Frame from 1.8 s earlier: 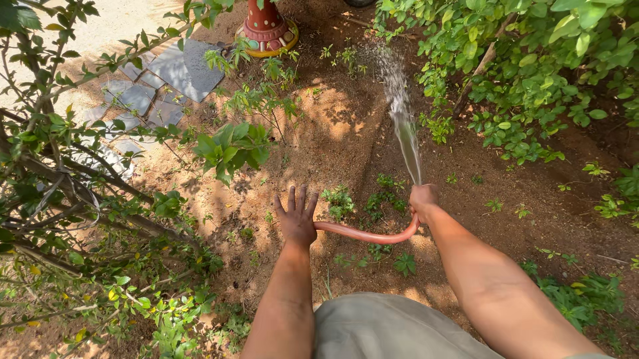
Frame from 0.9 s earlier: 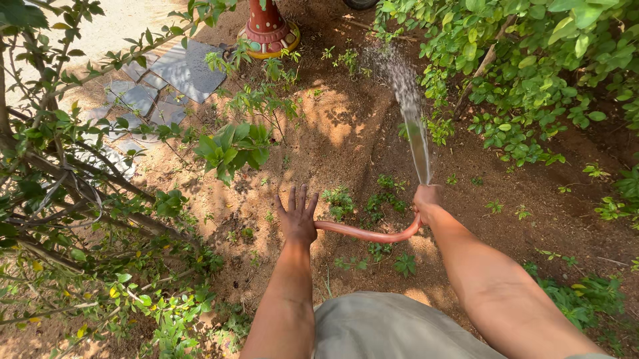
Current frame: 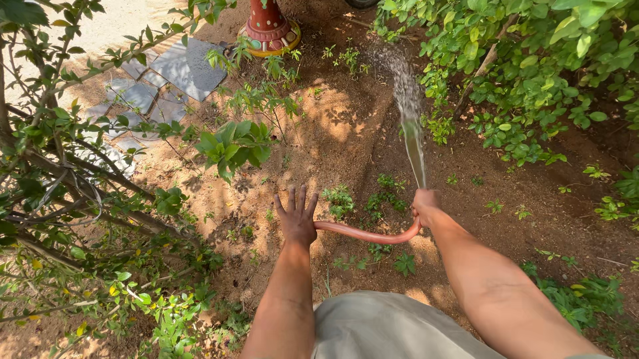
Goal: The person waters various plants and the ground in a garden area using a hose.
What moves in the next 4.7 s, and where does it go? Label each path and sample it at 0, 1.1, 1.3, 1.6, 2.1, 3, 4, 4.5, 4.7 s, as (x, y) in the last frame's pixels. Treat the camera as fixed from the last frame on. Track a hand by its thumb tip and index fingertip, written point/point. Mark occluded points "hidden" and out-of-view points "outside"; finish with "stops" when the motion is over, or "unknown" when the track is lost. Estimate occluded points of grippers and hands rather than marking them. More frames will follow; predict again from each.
right hand: (422, 195)/(417, 200) (425, 200)/(420, 203) (425, 199)/(420, 202) (424, 201)/(420, 203) (408, 200)/(405, 204) (406, 202)/(405, 205) (403, 195)/(404, 198) (402, 195)/(402, 200) (406, 190)/(410, 191)

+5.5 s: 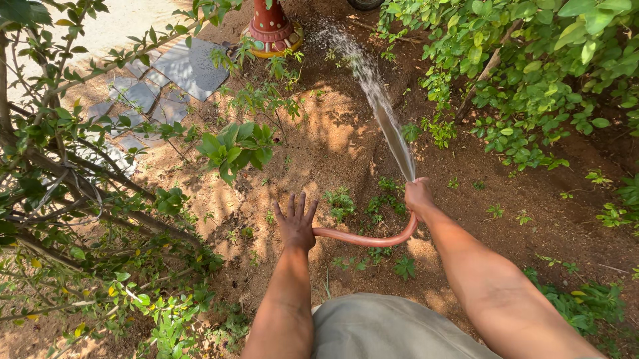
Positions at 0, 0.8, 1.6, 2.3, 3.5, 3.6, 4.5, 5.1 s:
orange garden hose: (371, 241) (373, 247) (372, 242) (379, 241) (407, 248) (406, 247) (384, 246) (380, 239)
left hand: (312, 229)/(316, 200) (312, 229)/(317, 201) (314, 227)/(317, 198) (327, 221)/(326, 191) (346, 231)/(351, 209) (349, 233)/(351, 210) (320, 239)/(328, 215) (320, 236)/(323, 211)
right hand: (410, 185)/(415, 184) (415, 197)/(415, 200) (420, 201)/(418, 205) (427, 200)/(422, 205) (448, 194)/(446, 199) (445, 193)/(447, 197) (414, 182)/(418, 181) (409, 172)/(414, 171)

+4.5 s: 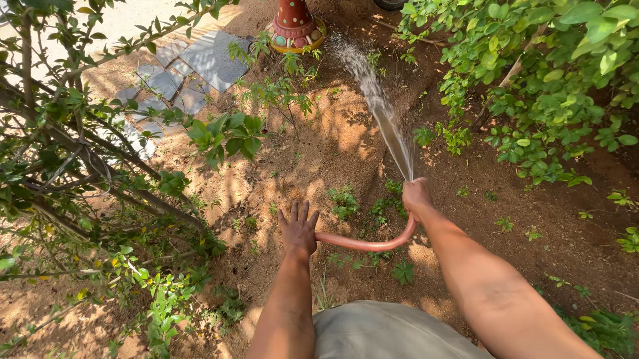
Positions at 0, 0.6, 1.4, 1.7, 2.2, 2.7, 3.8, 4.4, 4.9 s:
orange garden hose: (371, 246) (368, 238) (369, 241) (371, 248) (370, 263) (358, 264) (334, 278) (338, 280) (350, 280)
left hand: (307, 233)/(319, 210) (308, 230)/(314, 206) (309, 233)/(316, 207) (310, 238)/(318, 210) (310, 251)/(316, 218) (298, 255)/(302, 220) (289, 255)/(283, 226) (290, 264)/(286, 230) (301, 258)/(303, 227)
right hand: (408, 186)/(413, 185) (403, 175)/(410, 174) (406, 178)/(411, 178) (409, 192)/(410, 195) (401, 212)/(400, 217) (393, 225)/(391, 232) (366, 236)/(360, 237) (362, 233)/(360, 236) (373, 233)/(372, 236)

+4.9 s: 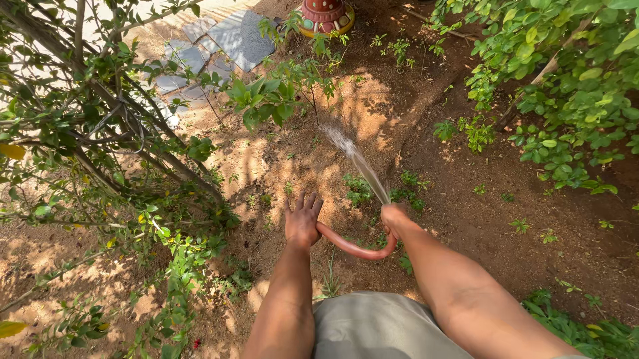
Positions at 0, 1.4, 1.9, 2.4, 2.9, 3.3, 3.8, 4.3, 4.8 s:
orange garden hose: (362, 253) (354, 253) (346, 245) (345, 240) (342, 232) stops
left hand: (317, 227)/(321, 198) (308, 234)/(315, 201) (296, 233)/(304, 198) (296, 231)/(302, 196) (294, 229)/(298, 195) (294, 234)/(295, 199) (291, 236)/(295, 202) (292, 231)/(294, 198) (293, 231)/(295, 195)
right hand: (388, 211)/(387, 215) (377, 209)/(379, 211) (370, 202)/(375, 202) (370, 197)/(375, 198) (368, 189)/(373, 189) (368, 191)/(373, 190) (374, 193)/(379, 192) (368, 188)/(372, 186) (367, 186)/(372, 184)

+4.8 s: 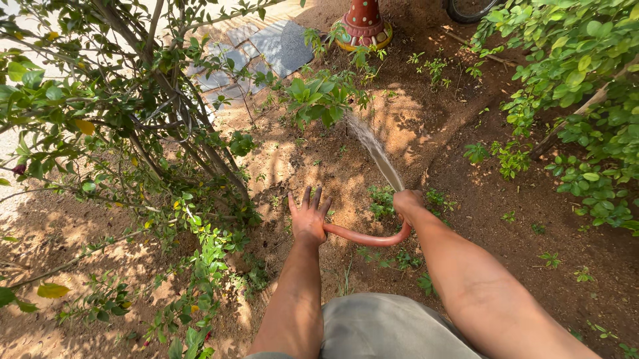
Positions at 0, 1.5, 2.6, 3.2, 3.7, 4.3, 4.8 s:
orange garden hose: (371, 240) (370, 246) (352, 247) stops
left hand: (325, 232)/(330, 197) (320, 240)/(329, 204) (300, 244)/(302, 211) (301, 238)/(306, 206) stops
right hand: (402, 197)/(405, 196) (397, 202)/(400, 200) (378, 203)/(382, 201) (384, 200)/(389, 198) stops

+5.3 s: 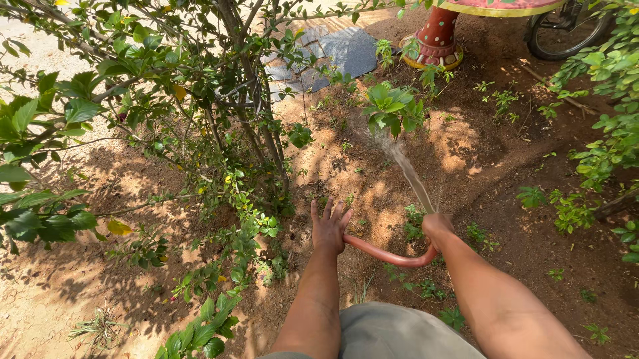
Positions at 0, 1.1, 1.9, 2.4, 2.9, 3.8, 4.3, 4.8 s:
orange garden hose: (392, 258) (402, 264) (411, 264) (412, 265) (417, 265) stops
left hand: (343, 239)/(352, 209) (357, 242)/(364, 213) (362, 242)/(376, 212) (366, 244)/(377, 213) (371, 238)/(381, 210) (369, 245)/(382, 213) stops
right hand: (431, 223)/(437, 224) (448, 233)/(455, 235) (461, 233)/(469, 236) (463, 235)/(472, 239) (468, 234)/(478, 238) (469, 236)/(480, 240) (472, 240)/(483, 245) (473, 248)/(484, 253)

